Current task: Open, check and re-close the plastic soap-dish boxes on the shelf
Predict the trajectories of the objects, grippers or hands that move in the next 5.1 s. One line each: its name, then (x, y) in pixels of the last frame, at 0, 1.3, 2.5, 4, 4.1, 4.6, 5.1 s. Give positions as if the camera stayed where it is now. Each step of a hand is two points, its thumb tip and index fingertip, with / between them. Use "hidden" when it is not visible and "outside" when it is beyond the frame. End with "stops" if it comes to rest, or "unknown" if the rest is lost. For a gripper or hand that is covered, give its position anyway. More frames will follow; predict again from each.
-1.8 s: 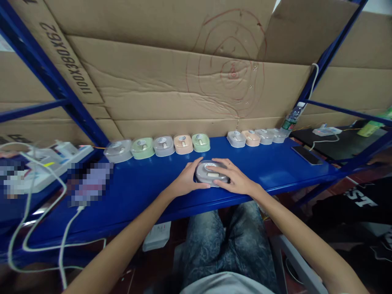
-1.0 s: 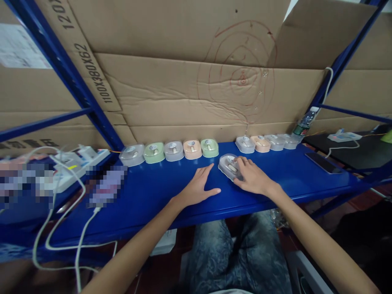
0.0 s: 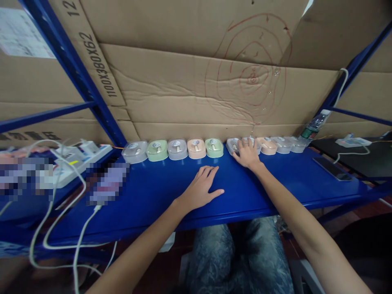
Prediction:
green soap box with white base: (214, 148) (225, 183) stops
green slotted soap tray: hidden (225, 180) (252, 156) (225, 180) stops
clear plastic lid: (214, 145) (251, 166) hidden (257, 168) (253, 168) (225, 180) (224, 179)
left hand: (224, 189)/(222, 167) (225, 197)/(220, 161) (223, 197)/(216, 160) (224, 198)/(218, 164) (224, 198)/(217, 163) (223, 198)/(215, 160) (223, 198)/(215, 161)
right hand: (232, 151)/(237, 140) (249, 170)/(249, 159) (264, 149)/(247, 153) (254, 175)/(251, 161) (248, 175)/(246, 159) (221, 192)/(216, 175) (220, 195)/(214, 176)

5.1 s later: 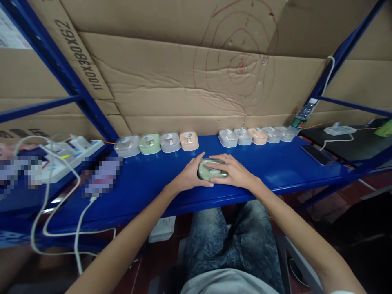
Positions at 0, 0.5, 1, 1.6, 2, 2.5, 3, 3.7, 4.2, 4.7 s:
green soap box with white base: (213, 171) (215, 171) (223, 157) (212, 142) stops
green slotted soap tray: (213, 169) (215, 169) (223, 156) (212, 141) (210, 138) (212, 138) hidden hidden hidden hidden
clear plastic lid: (213, 167) (215, 168) (223, 153) (212, 138) (210, 136) (211, 135) hidden hidden hidden hidden
peach soap box with white base: (189, 141) (189, 141) (189, 141) (189, 141) (189, 141) (195, 148) (214, 167) (216, 172) (215, 170) (215, 173)
peach slotted soap tray: hidden hidden hidden hidden (189, 139) (195, 147) (214, 166) (216, 169) (215, 168) (218, 160)
clear plastic lid: hidden hidden hidden (189, 137) (189, 137) (195, 144) (215, 164) (250, 157) stops
left hand: (214, 185)/(207, 151) (214, 184)/(208, 153) (214, 178)/(202, 149) (210, 170)/(203, 150) (202, 160)/(199, 146) (209, 160)/(206, 144) (212, 180)/(210, 155) (212, 184)/(210, 154) (212, 184)/(209, 154) (212, 184)/(207, 152)
right hand: (211, 183)/(205, 166) (220, 181)/(213, 161) (225, 168)/(228, 147) (217, 149)/(218, 141) (214, 147)/(216, 137) (215, 167)/(217, 150) (215, 180)/(219, 158) (246, 162)/(248, 149) (227, 174)/(225, 152) (218, 166)/(216, 155)

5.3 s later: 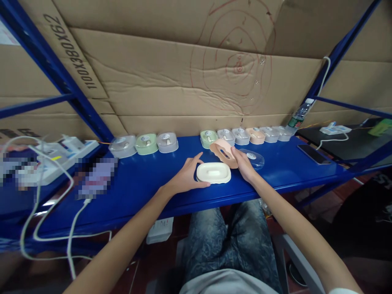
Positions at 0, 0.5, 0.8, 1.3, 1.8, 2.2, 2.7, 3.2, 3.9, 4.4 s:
peach soap box with white base: (214, 172) (211, 171) (211, 171) (213, 171) (212, 170) (210, 171) (211, 171) (212, 170) (192, 141) (193, 140)
peach slotted soap tray: (224, 153) (211, 169) (211, 170) (213, 170) (212, 169) (210, 170) (211, 170) (212, 169) (193, 140) (192, 139)
clear plastic lid: (252, 158) (252, 158) (252, 158) (247, 157) (212, 167) (210, 168) (211, 168) (212, 166) (192, 138) (192, 137)
left hand: (210, 185)/(205, 152) (210, 185)/(203, 153) (210, 185)/(209, 158) (211, 183)/(210, 159) (210, 184)/(202, 152) (210, 185)/(206, 156) (210, 183)/(206, 155) (208, 183)/(212, 165) (197, 149)/(194, 139) (184, 152)/(175, 137)
right hand: (232, 147)/(223, 150) (211, 180)/(208, 165) (212, 184)/(206, 169) (243, 164)/(242, 150) (210, 177)/(204, 161) (208, 182)/(201, 166) (210, 183)/(203, 166) (229, 162)/(228, 156) (234, 165)/(231, 162) (234, 165)/(231, 162)

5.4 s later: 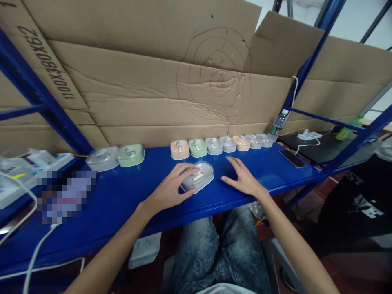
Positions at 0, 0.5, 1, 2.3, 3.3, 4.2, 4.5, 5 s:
grey soap box with white base: (197, 177) (198, 181) (200, 183) (203, 183) (205, 181) (201, 181) (204, 180) (206, 181)
grey slotted soap tray: (197, 176) (198, 180) (200, 181) (205, 175) (219, 161) (203, 179) stops
clear plastic lid: (197, 174) (198, 178) (229, 159) (242, 167) (242, 167) (242, 167) (239, 165) (235, 164)
left hand: (194, 188)/(200, 172) (196, 193)/(196, 167) (196, 195)/(193, 165) (201, 191)/(197, 164) (200, 192)/(198, 163) (201, 192)/(203, 168) (201, 192)/(200, 164) (201, 192)/(198, 162)
right hand: (223, 178)/(226, 157) (198, 197)/(203, 166) (227, 163)/(229, 153) (204, 186)/(203, 170) (225, 158)/(218, 161) (202, 195)/(199, 172) (229, 170)/(231, 151) (235, 168)/(233, 157)

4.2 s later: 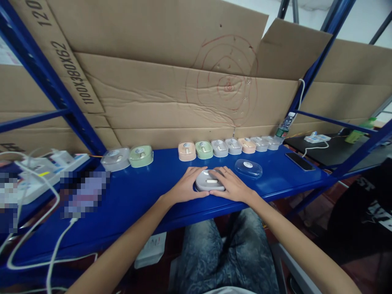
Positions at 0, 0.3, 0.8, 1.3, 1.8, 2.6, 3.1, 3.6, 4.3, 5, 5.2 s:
grey soap box with white base: (210, 181) (212, 181) (214, 182) (211, 182) (211, 183) (211, 182) (213, 182) (198, 184) (170, 153) stops
grey slotted soap tray: (210, 180) (213, 179) (213, 179) (211, 180) (211, 181) (211, 181) (212, 181) (197, 183) (170, 153) (169, 153) hidden
clear plastic lid: (249, 168) (246, 167) (242, 166) (212, 178) (211, 179) (211, 180) (213, 178) (198, 181) (170, 150) (169, 151) hidden
green soap box with white base: (141, 156) (141, 156) (141, 156) (141, 156) (141, 156) (141, 156) (141, 156) (141, 156) (141, 156) (154, 172) (189, 179)
green slotted soap tray: hidden hidden hidden hidden hidden hidden hidden hidden (140, 156) (154, 170) (188, 177)
clear plastic lid: hidden hidden hidden hidden hidden hidden hidden hidden (140, 154) (154, 167) (188, 175)
left hand: (208, 193)/(210, 170) (208, 193)/(208, 165) (209, 193)/(206, 164) (209, 194)/(205, 162) (210, 195)/(205, 162) (209, 196)/(206, 165) (209, 195)/(210, 167) (190, 199)/(197, 181) (173, 160)/(172, 150) (172, 175)/(171, 169) (194, 188)/(198, 177)
right hand: (210, 195)/(207, 173) (236, 171)/(238, 153) (242, 170)/(239, 159) (215, 191)/(208, 175) (216, 193)/(207, 175) (214, 193)/(205, 178) (215, 191)/(208, 176) (232, 165)/(225, 163) (227, 169)/(220, 170) (224, 171)/(219, 172) (221, 176)/(219, 168)

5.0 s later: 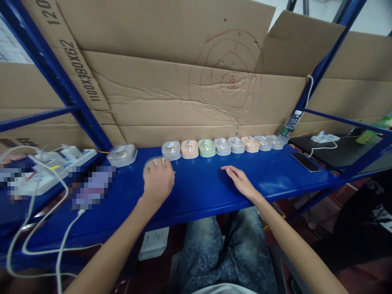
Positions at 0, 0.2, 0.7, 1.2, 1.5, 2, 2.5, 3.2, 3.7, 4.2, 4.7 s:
green soap box with white base: (156, 167) (189, 176) (217, 180) (216, 176) (216, 177) (215, 180) stops
green slotted soap tray: (156, 166) (189, 174) (216, 179) (216, 174) (216, 174) (215, 175) (222, 160) (218, 173) (214, 178) (215, 178) (216, 181)
clear plastic lid: (156, 163) (189, 171) (217, 176) (242, 163) (243, 164) (247, 165) (247, 165) (247, 165) (247, 165) (243, 164) (217, 178)
left hand: (173, 171)/(173, 165) (195, 184)/(199, 174) (215, 191)/(218, 166) (215, 187)/(214, 163) (214, 189)/(211, 163) (214, 190)/(209, 161) (214, 190)/(207, 156) (212, 191)/(206, 159) (213, 192)/(212, 167) (213, 194)/(211, 164) (213, 195)/(209, 160)
right hand: (225, 168)/(220, 169) (222, 174)/(220, 165) (215, 195)/(215, 166) (238, 170)/(246, 156) (237, 168)/(242, 155) (214, 187)/(212, 168) (227, 160)/(224, 159) (223, 174)/(222, 161) (216, 194)/(214, 169) (240, 170)/(239, 158) (214, 190)/(210, 174)

